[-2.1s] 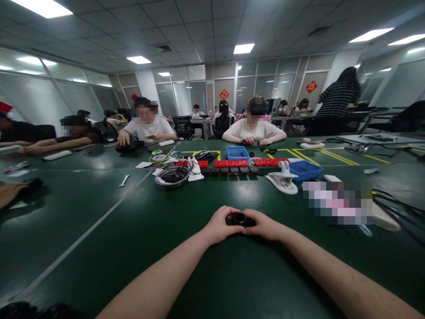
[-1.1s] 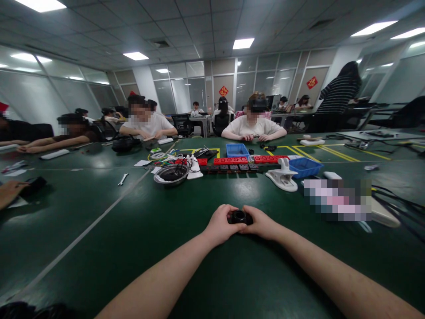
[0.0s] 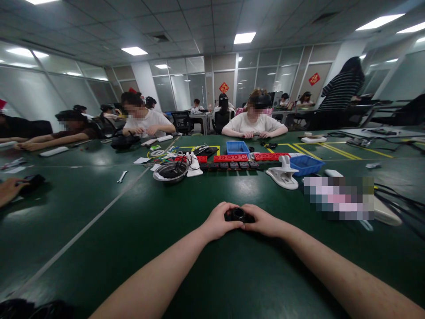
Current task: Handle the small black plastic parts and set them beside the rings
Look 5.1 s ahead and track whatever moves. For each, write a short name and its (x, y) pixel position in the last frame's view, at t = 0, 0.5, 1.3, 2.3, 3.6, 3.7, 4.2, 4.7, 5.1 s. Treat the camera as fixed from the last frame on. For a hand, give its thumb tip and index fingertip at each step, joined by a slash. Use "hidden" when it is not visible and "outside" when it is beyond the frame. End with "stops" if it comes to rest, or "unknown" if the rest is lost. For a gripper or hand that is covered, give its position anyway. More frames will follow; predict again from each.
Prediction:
right hand: (242, 228)/(238, 218) (242, 227)/(238, 218) (241, 229)/(235, 215) (243, 228)/(238, 219) (241, 229)/(237, 218) (242, 228)/(238, 218) (242, 227)/(238, 219) (243, 229)/(241, 218) (238, 220)/(243, 215)

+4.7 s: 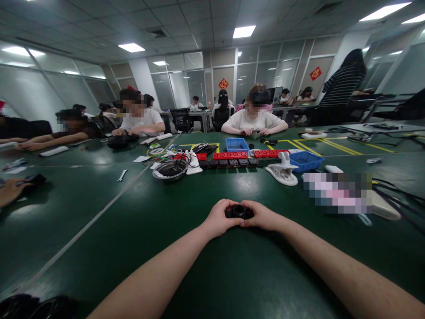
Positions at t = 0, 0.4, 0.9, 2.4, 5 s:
black plastic part with round neck: (238, 210) (234, 207) (233, 210) (225, 205) (32, 291)
black plastic ring nut: (242, 214) (237, 210) (240, 211) (249, 200) (246, 210)
left hand: (243, 223)/(239, 207) (241, 216)/(234, 205) (242, 223)/(238, 203) (232, 210)/(225, 202) (71, 281)/(65, 270)
right hand: (242, 225)/(240, 214) (237, 216)/(242, 211) (241, 207)/(237, 203) (245, 205)/(248, 195) (248, 202)/(251, 190)

